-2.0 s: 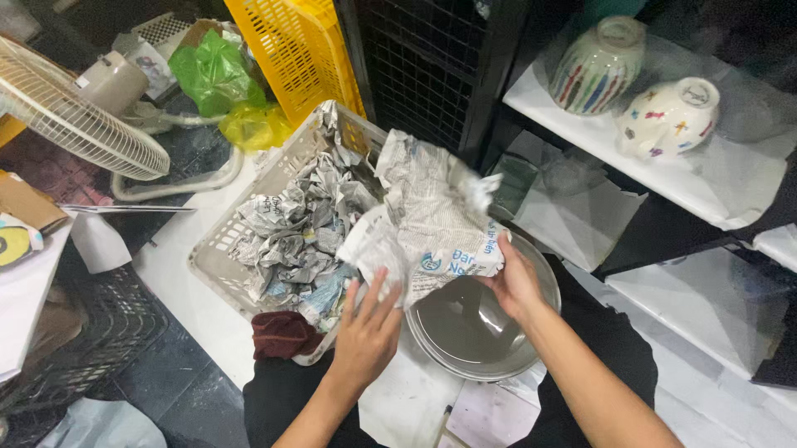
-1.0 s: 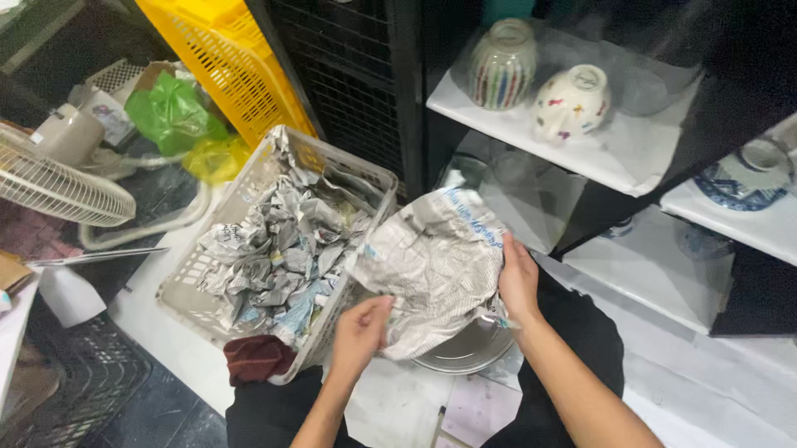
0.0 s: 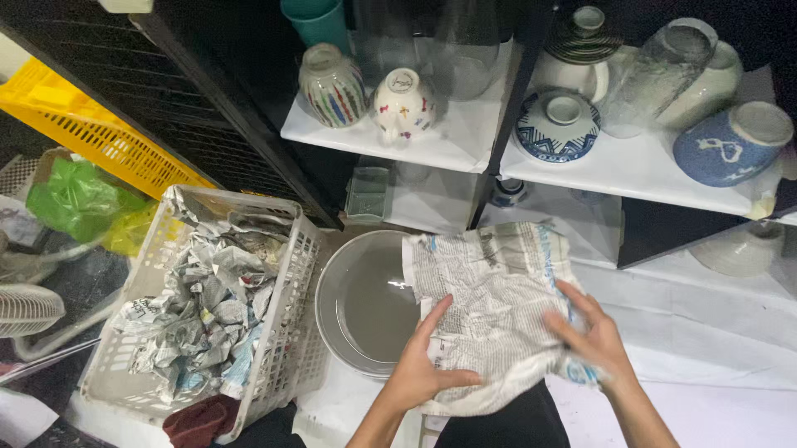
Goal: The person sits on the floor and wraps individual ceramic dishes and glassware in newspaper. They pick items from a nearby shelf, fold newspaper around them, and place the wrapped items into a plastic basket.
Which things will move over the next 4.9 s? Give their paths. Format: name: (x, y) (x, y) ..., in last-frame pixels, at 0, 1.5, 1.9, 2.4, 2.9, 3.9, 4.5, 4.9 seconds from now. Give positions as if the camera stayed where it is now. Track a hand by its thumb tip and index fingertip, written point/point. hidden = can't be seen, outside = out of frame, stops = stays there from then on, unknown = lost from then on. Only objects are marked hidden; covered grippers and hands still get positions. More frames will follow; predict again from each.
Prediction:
newspaper sheet: (491, 314) (288, 276) (308, 274) (294, 287) (319, 312) (291, 320) (299, 309) (299, 300)
clear drinking glass: (412, 175) (422, 157) (391, 190) (308, 268) (323, 243) (308, 301) (278, 336) (283, 339)
left hand: (481, 383)/(451, 298) (312, 331)/(271, 280) (327, 324)/(277, 276) (314, 331)/(245, 294) (315, 351)/(327, 326) (237, 335)/(281, 296) (297, 331)/(322, 303) (300, 325)/(318, 303)
right hand: (543, 318)/(558, 286) (412, 154)/(440, 126) (394, 204)/(401, 168) (341, 284)/(318, 245) (328, 268)/(328, 227) (327, 327)/(317, 285) (306, 356)/(293, 308) (289, 372)/(280, 322)

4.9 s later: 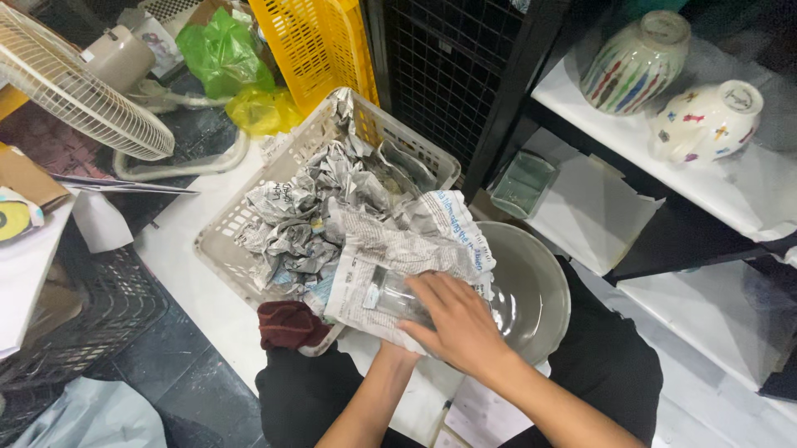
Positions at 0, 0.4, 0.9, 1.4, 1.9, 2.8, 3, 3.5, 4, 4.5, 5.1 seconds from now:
newspaper sheet: (408, 259) (407, 262) (412, 247) (412, 242) (390, 239) (377, 238) (385, 238) (382, 237) (396, 243) (396, 245) (404, 257)
clear drinking glass: (405, 297) (403, 295) (417, 284) (431, 273) (400, 265) (390, 262) (395, 269) (395, 273) (415, 273) (425, 272) (444, 273)
left hand: (399, 283)/(426, 271) (376, 284)/(411, 263) (355, 277)/(405, 250) (417, 282)/(422, 259) (375, 271)/(386, 247) (372, 273)/(379, 249) (379, 284)/(388, 255) (387, 294)/(391, 260) (382, 294)/(390, 261) (368, 275)/(366, 261) (387, 289)/(386, 265)
right hand: (400, 332)/(409, 279) (427, 377)/(393, 297) (442, 324)/(431, 273) (452, 303)/(454, 260) (480, 297)/(470, 286) (446, 300)/(452, 274) (453, 295)/(447, 290) (461, 294)/(444, 294) (477, 285)/(467, 287) (474, 284)/(473, 297) (491, 285)/(485, 294)

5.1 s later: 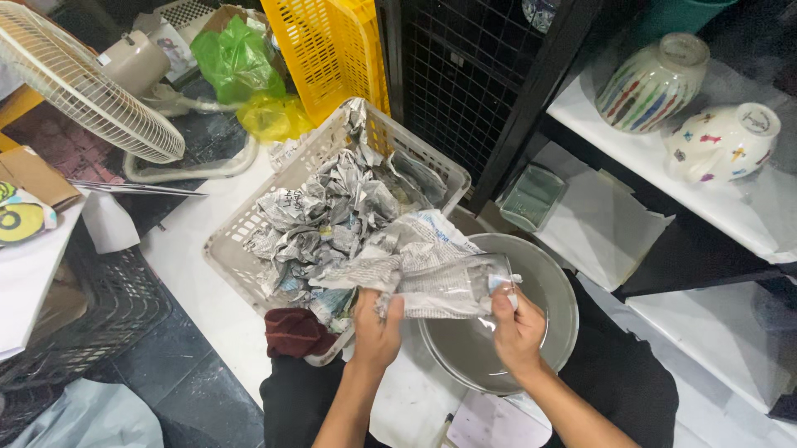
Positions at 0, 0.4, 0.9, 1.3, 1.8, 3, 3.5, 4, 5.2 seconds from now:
newspaper sheet: (411, 266) (406, 272) (400, 274) (405, 276) (400, 278) (418, 306) (385, 281) (426, 274) (437, 266)
clear drinking glass: (451, 283) (454, 284) (452, 286) (456, 286) (450, 291) (458, 289) (439, 271) hidden hidden
left hand: (393, 298)/(392, 274) (357, 302)/(383, 281) (388, 298)/(392, 298) (413, 323)/(400, 292) (406, 304)/(400, 286) (440, 344)/(428, 312) (393, 319)/(377, 282) (405, 350)/(400, 313) (403, 338)/(399, 282)
right hand: (499, 296)/(492, 305) (507, 294)/(496, 304) (503, 288)/(485, 304) (508, 279)/(485, 291) (493, 292)/(491, 316) (502, 265)/(481, 280) (485, 301)/(449, 303) (501, 281)/(484, 269) (543, 313)/(479, 272)

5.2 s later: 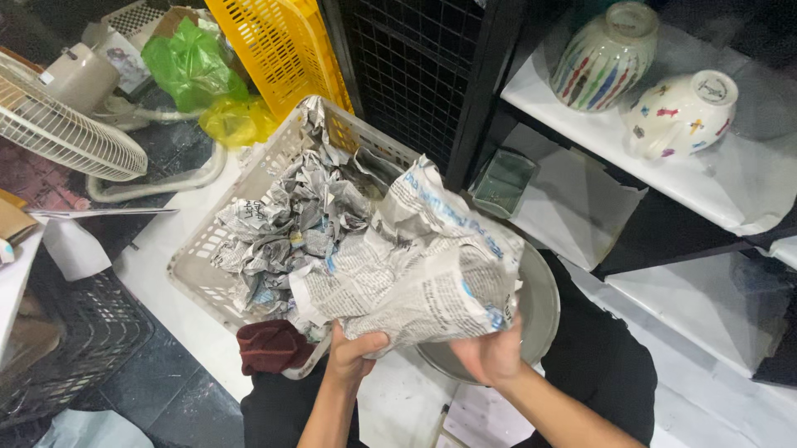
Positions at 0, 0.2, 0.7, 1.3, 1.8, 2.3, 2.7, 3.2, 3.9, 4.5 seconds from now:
newspaper sheet: (411, 265) (403, 287) (415, 298) (428, 300) (422, 305) (419, 301) (428, 310) (434, 306) (448, 297) (429, 286)
left hand: (383, 341)/(377, 283) (392, 341)/(384, 286) (390, 343)/(390, 290) (402, 329)/(405, 287) (403, 319)/(405, 289) (396, 316)/(390, 289) (392, 327)/(388, 286) (405, 342)/(400, 306) (405, 326)/(401, 294) (383, 305)/(381, 276)
right hand: (518, 304)/(453, 267) (496, 302)/(465, 262) (485, 316)/(461, 268) (499, 320)/(484, 278) (473, 374)/(471, 287) (470, 321)/(471, 281) (479, 299)/(478, 267) (481, 286)/(477, 264) (518, 260)/(535, 250) (501, 262)/(503, 248)

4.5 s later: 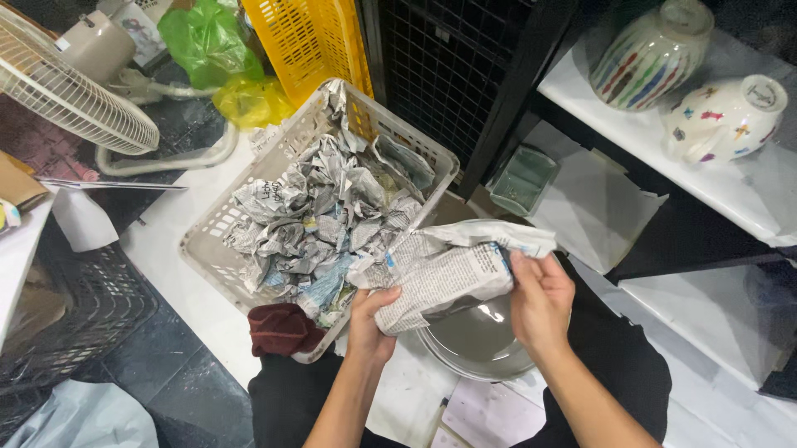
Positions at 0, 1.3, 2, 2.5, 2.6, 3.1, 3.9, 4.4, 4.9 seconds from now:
newspaper sheet: (442, 276) (451, 310) (455, 303) (461, 308) (461, 312) (471, 310) (464, 314) (463, 310) (476, 295)
left hand: (394, 292)/(392, 264) (407, 307)/(410, 279) (419, 332)/(402, 266) (407, 312)/(399, 303) (403, 307)/(397, 300) (447, 354)/(420, 301) (468, 352)/(447, 285) (476, 356)/(456, 293) (486, 363)/(459, 284)
right hand: (518, 256)/(520, 242) (481, 316)/(466, 273) (489, 300)/(483, 288) (490, 304)/(476, 283) (491, 304)/(477, 276) (495, 291)/(480, 275) (479, 294)/(453, 274) (443, 335)/(461, 289) (468, 300)/(491, 234)

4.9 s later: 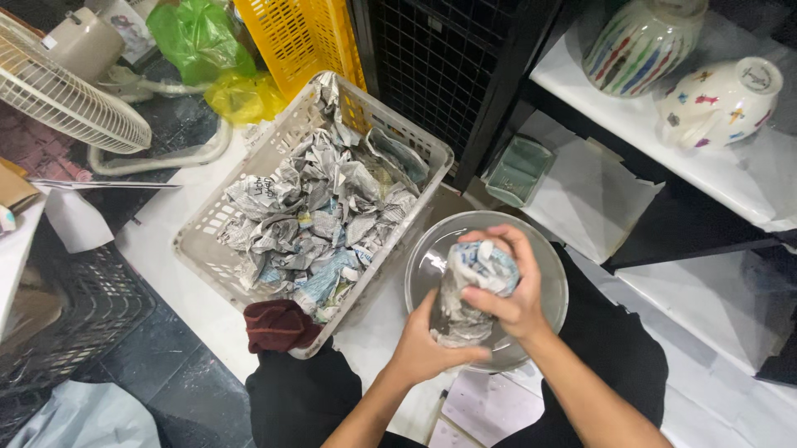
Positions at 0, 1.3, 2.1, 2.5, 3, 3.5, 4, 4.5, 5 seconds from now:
newspaper sheet: (473, 290) (454, 286) (438, 294) (443, 290) (441, 293) (453, 300) (449, 293) (452, 286) (462, 278)
left hand: (485, 358)/(456, 280) (423, 285)/(452, 272) (409, 286)/(429, 274) (408, 288)/(422, 277) (403, 282)/(423, 271) (397, 276)/(404, 277) (396, 274)/(402, 277) (415, 282)/(443, 276) (456, 331)/(433, 260)
right hand: (465, 295)/(487, 229) (443, 310)/(462, 237) (453, 296)/(466, 281) (455, 293)/(474, 309) (497, 312)/(480, 297) (489, 297)/(450, 260) (477, 284)/(456, 269) (480, 261)/(459, 241) (491, 252)/(474, 233)

